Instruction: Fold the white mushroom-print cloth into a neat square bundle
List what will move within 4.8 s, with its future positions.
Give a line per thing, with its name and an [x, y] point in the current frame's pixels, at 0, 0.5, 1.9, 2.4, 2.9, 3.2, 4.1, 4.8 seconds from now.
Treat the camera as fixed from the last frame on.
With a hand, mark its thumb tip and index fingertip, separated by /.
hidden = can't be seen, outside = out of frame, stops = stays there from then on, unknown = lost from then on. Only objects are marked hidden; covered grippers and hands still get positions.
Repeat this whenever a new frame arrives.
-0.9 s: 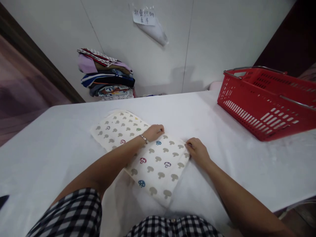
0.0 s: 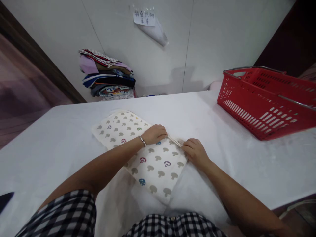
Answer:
left hand: [167, 135]/[167, 137] [163, 133]/[163, 135] [161, 130]/[161, 131] [161, 132]/[162, 131] [168, 139]/[169, 137] [176, 142]/[177, 140] [183, 143]/[181, 141] [187, 141]/[186, 144]
right hand: [186, 148]/[180, 150] [186, 147]/[181, 147] [187, 146]/[182, 144] [188, 144]/[184, 144] [186, 146]/[181, 145] [186, 145]/[182, 141] [188, 144]/[185, 138] [190, 143]/[189, 136]

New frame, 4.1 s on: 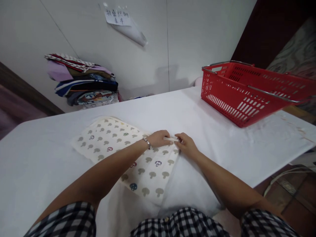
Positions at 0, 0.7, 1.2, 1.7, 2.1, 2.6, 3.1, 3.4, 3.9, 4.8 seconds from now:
white mushroom-print cloth: [128, 151] [128, 150] [130, 154] [135, 155] stops
left hand: [172, 142]/[170, 140] [175, 140]/[175, 142] [176, 143]/[175, 144] [152, 137]/[149, 133] [134, 130]/[135, 129] [121, 128]/[124, 128] [121, 125]/[125, 124] [123, 124]/[128, 123] [124, 124]/[129, 123] [126, 124]/[118, 120]
right hand: [177, 142]/[174, 137] [178, 141]/[177, 134] [177, 142]/[176, 136] [178, 143]/[176, 137] [178, 143]/[176, 139] [178, 144]/[176, 141] [177, 143]/[175, 143] stops

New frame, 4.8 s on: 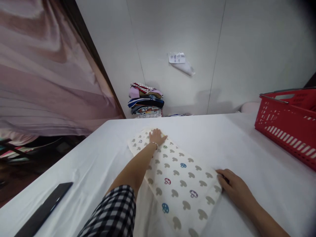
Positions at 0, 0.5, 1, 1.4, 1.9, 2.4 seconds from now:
white mushroom-print cloth: [169, 169] [171, 170] [170, 167] [166, 171] [167, 177] [167, 175]
left hand: [166, 136]/[161, 131] [161, 133]/[157, 130] [162, 145]/[160, 140] [166, 181]/[166, 167] [166, 220]/[170, 193] [160, 197]/[172, 187]
right hand: [219, 176]/[213, 172] [218, 179]/[215, 173] [221, 176]/[218, 168] [204, 193]/[200, 176] [202, 230]/[192, 203] outside/[186, 228]

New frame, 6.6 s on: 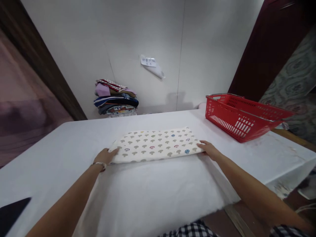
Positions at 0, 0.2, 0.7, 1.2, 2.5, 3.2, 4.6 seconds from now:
white mushroom-print cloth: [155, 145] [163, 154] [163, 158] stops
left hand: [119, 148]/[112, 150] [124, 163]/[115, 162] [132, 165]/[123, 155] [142, 150]/[139, 146] [155, 139]/[155, 140] [154, 138]/[154, 141] [161, 146]/[161, 139]
right hand: [197, 143]/[198, 141] [207, 149]/[207, 146] [197, 154]/[194, 144] [190, 145]/[187, 142] [184, 133]/[182, 134] [178, 138]/[175, 134] [184, 138]/[186, 132]

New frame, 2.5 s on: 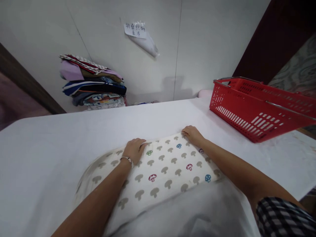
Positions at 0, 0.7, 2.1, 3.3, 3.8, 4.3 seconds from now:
white mushroom-print cloth: [155, 172] [156, 172] [156, 168] [159, 167] [163, 165] [162, 168]
left hand: [146, 143]/[146, 143] [144, 142]/[145, 145] [154, 152]/[155, 141] [122, 157]/[117, 147] [111, 157]/[111, 149] [77, 177]/[82, 178]
right hand: [184, 132]/[181, 134] [177, 140]/[173, 134] [185, 139]/[186, 131] [161, 153]/[162, 142] [135, 167]/[137, 151] [125, 168]/[130, 151]

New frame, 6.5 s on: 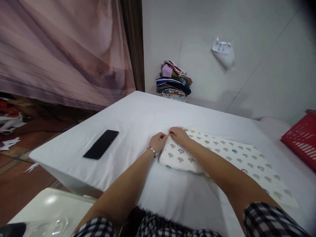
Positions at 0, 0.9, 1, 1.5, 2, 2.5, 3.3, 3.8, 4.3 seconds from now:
white mushroom-print cloth: [212, 156] [212, 155] [212, 155] [212, 155] [212, 155] [212, 155] [209, 153] [205, 151] [208, 152]
left hand: [167, 136]/[166, 139] [166, 140]/[165, 139] [165, 140]/[165, 138] [166, 138]/[166, 140] [169, 138]/[166, 141] [166, 137]/[164, 142] [167, 136]/[163, 140] [171, 135]/[168, 132] [180, 148]/[176, 138]
right hand: [171, 133]/[169, 135] [175, 129]/[173, 127] [174, 129]/[173, 127] [173, 129]/[171, 130] [172, 127]/[172, 129] [170, 131]/[170, 126] [176, 136]/[177, 129] [185, 138]/[187, 131] [240, 167]/[241, 158]

